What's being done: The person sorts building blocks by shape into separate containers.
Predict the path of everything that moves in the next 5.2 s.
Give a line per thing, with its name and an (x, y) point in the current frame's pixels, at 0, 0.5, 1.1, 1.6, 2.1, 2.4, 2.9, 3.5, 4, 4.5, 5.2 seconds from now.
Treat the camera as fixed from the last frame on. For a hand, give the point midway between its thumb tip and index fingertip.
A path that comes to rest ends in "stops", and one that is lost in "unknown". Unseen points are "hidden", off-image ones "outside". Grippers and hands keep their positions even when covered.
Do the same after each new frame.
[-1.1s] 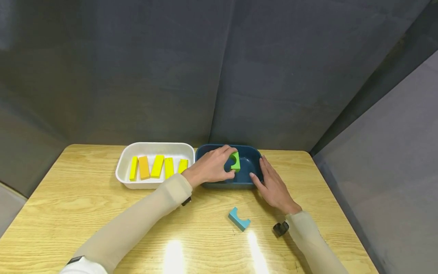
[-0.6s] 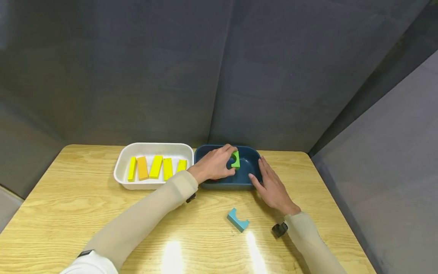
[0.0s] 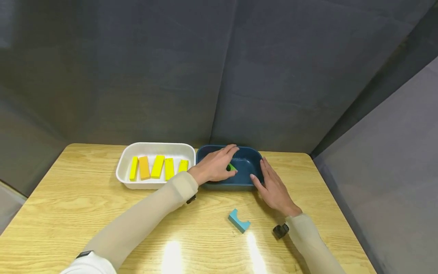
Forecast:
light blue arch block: (238, 222) (238, 222) (238, 222) (238, 222) (238, 222) (238, 222) (238, 222) (241, 224) (241, 224) (240, 226) (235, 214)
left hand: (244, 159) (241, 163) (237, 172) (233, 184) (231, 196) (236, 205) (245, 216) (246, 221) (245, 220) (243, 222) (238, 211)

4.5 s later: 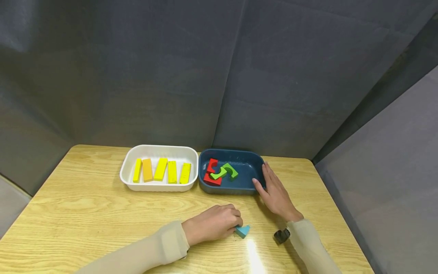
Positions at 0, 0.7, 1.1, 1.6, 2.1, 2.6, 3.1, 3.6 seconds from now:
light blue arch block: (241, 230) (237, 217) (238, 196) (239, 181) (238, 178) (238, 178) (238, 178) (234, 182)
left hand: (244, 226) (240, 214) (242, 195) (244, 180) stops

